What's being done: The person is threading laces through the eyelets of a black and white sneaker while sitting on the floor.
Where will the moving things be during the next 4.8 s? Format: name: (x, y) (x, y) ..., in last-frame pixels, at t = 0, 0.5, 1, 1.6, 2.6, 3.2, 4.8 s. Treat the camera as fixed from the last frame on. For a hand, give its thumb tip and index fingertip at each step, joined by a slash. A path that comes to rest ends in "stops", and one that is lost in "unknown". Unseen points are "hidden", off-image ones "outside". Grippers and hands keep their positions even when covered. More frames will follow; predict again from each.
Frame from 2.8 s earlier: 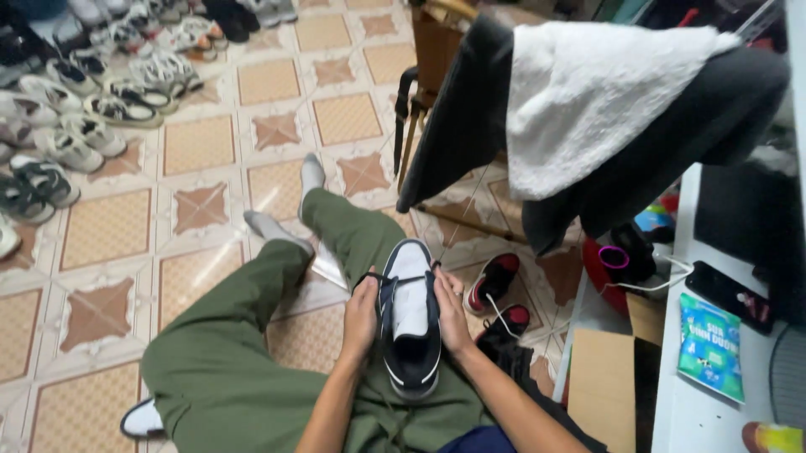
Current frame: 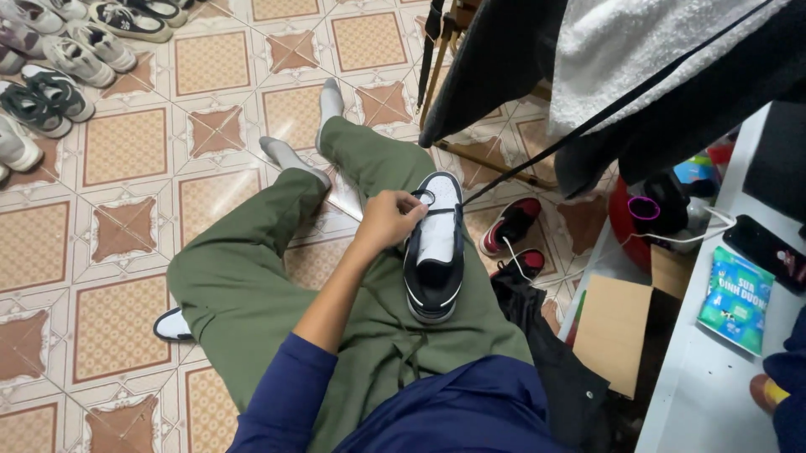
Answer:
black shoelace: (443, 210) (447, 213) (453, 209) (458, 204) (445, 207) (441, 207) (441, 215)
left hand: (421, 212)/(417, 210) (408, 214)/(410, 217) (406, 210)/(408, 212) (444, 205)/(440, 201) (422, 206)/(410, 212) (416, 203)/(410, 210) (396, 231)/(390, 248)

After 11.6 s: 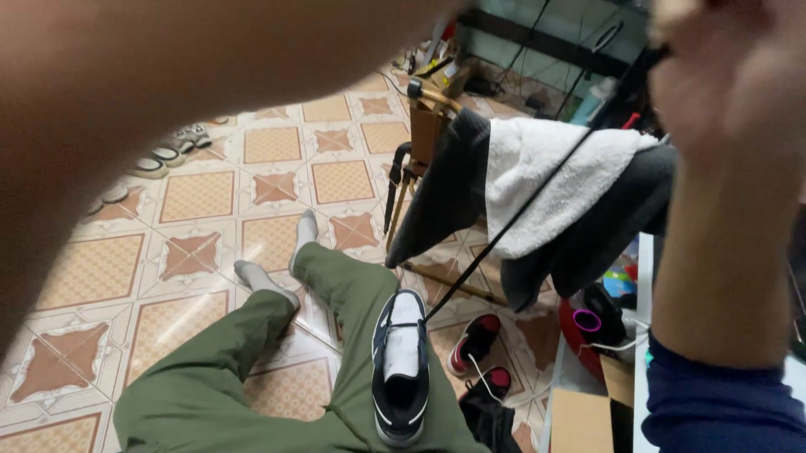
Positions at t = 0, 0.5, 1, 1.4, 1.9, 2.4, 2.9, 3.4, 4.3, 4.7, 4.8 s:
black and white sneaker: (401, 369) (401, 369) (401, 369) (401, 333) (402, 333) (408, 329) (410, 322) (410, 328) (411, 337) stops
black shoelace: (422, 321) (413, 319) (403, 309) (405, 302) (397, 302) (400, 304) (400, 298) (395, 299) (383, 305) (364, 311) (362, 312)
right hand: outside (606, 2)/(608, 17) (637, 234)/(642, 211) (423, 300)/(418, 282) (415, 311)/(409, 300) (412, 309)/(409, 300) (408, 305)/(407, 296) (403, 306)/(407, 298) (407, 308)/(404, 297) stops

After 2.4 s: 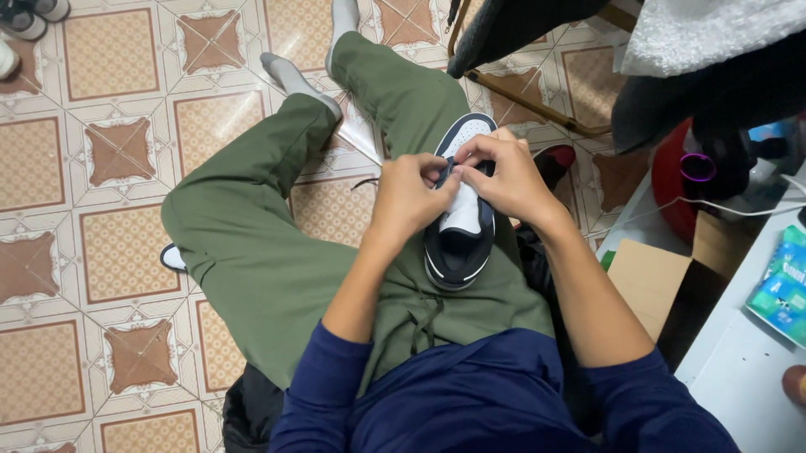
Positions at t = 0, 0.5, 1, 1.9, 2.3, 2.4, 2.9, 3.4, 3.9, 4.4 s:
black shoelace: (448, 166) (447, 157) (441, 159) (425, 165) (401, 170) (397, 171) (402, 172) (439, 165) (451, 159) (464, 153)
left hand: (451, 177)/(441, 167) (437, 169)/(437, 159) (433, 166)/(437, 161) (389, 152)/(393, 152) (270, 163)/(274, 162) (250, 170)/(254, 170) (186, 169)/(188, 176) (195, 183)/(199, 184) (393, 177)/(396, 158) (426, 172)/(430, 165)
right hand: (462, 174)/(459, 162) (457, 167)/(456, 156) (450, 169)/(457, 159) (456, 172)/(453, 157) (460, 172)/(452, 160) (462, 173)/(453, 161) (474, 162)/(468, 148) (526, 130)/(518, 113) (532, 125)/(523, 100) (529, 113)/(528, 105)

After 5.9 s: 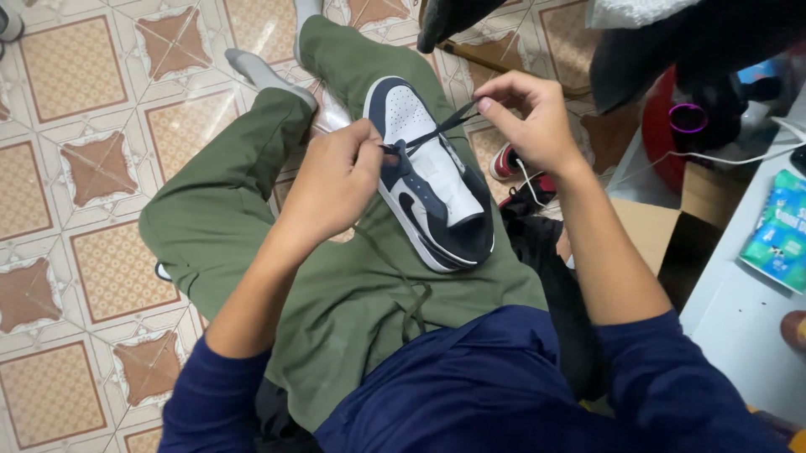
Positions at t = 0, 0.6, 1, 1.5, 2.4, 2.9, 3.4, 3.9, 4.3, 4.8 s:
black and white sneaker: (428, 174) (465, 179) (464, 166) (463, 162) (447, 168) (445, 163) (446, 158) (442, 158) (440, 160) (437, 165)
black shoelace: (422, 140) (460, 142) (455, 125) (453, 118) (415, 123) (422, 125) (439, 119) (438, 120) (426, 123) (431, 128)
left hand: (370, 147)/(380, 162) (413, 121)/(415, 148) (390, 112)/(402, 131) (405, 114)/(414, 130) (294, 103)/(319, 123) (321, 154)/(313, 131) (416, 129)/(416, 116) (400, 135)/(414, 121) (378, 141)/(403, 120) (410, 135)/(413, 130)
right hand: (481, 106)/(476, 99) (489, 121)/(491, 106) (503, 104)/(499, 95) (507, 88)/(503, 76) (462, 125)/(469, 125) (455, 133)/(470, 110) (461, 145)/(475, 116) (463, 143)/(467, 117) (460, 144)/(463, 121) (442, 147)/(441, 125)

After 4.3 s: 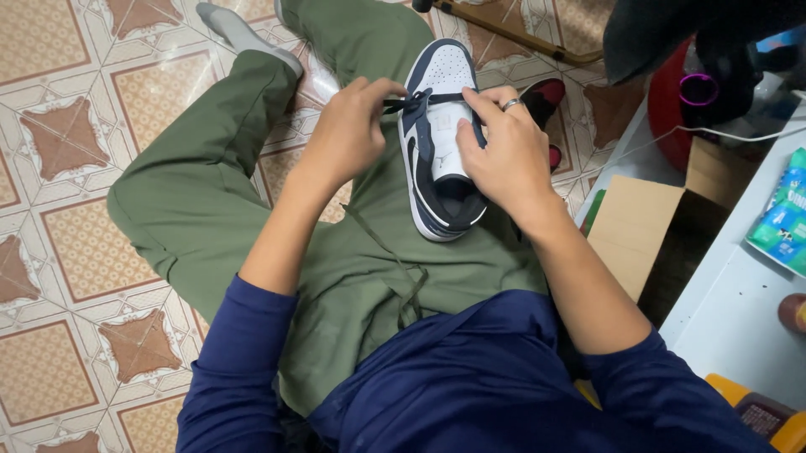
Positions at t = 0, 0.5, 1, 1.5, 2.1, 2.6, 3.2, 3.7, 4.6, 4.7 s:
black and white sneaker: (442, 142) (439, 147) (436, 151) (436, 152) (434, 150) (431, 154) (432, 154) (433, 157) stops
black shoelace: (427, 99) (432, 105) (430, 105) (431, 108) (422, 107) (423, 112) (414, 109) (435, 108) stops
left hand: (373, 118)/(400, 95) (409, 112)/(412, 107) (409, 107)/(408, 112) (408, 104)/(402, 125) (375, 115)/(373, 134) (404, 113)/(400, 122) (395, 115)/(398, 133) (405, 104)/(399, 108) (407, 115)/(397, 127) (401, 119)/(391, 134)
right hand: (464, 123)/(467, 96) (444, 126)/(443, 101) (436, 114)/(439, 112) (441, 108)/(448, 108) (447, 122)/(461, 99) (434, 131)/(433, 110) (427, 125)/(429, 119) (430, 158)/(455, 115) (439, 162)/(456, 121) (439, 162)/(456, 122)

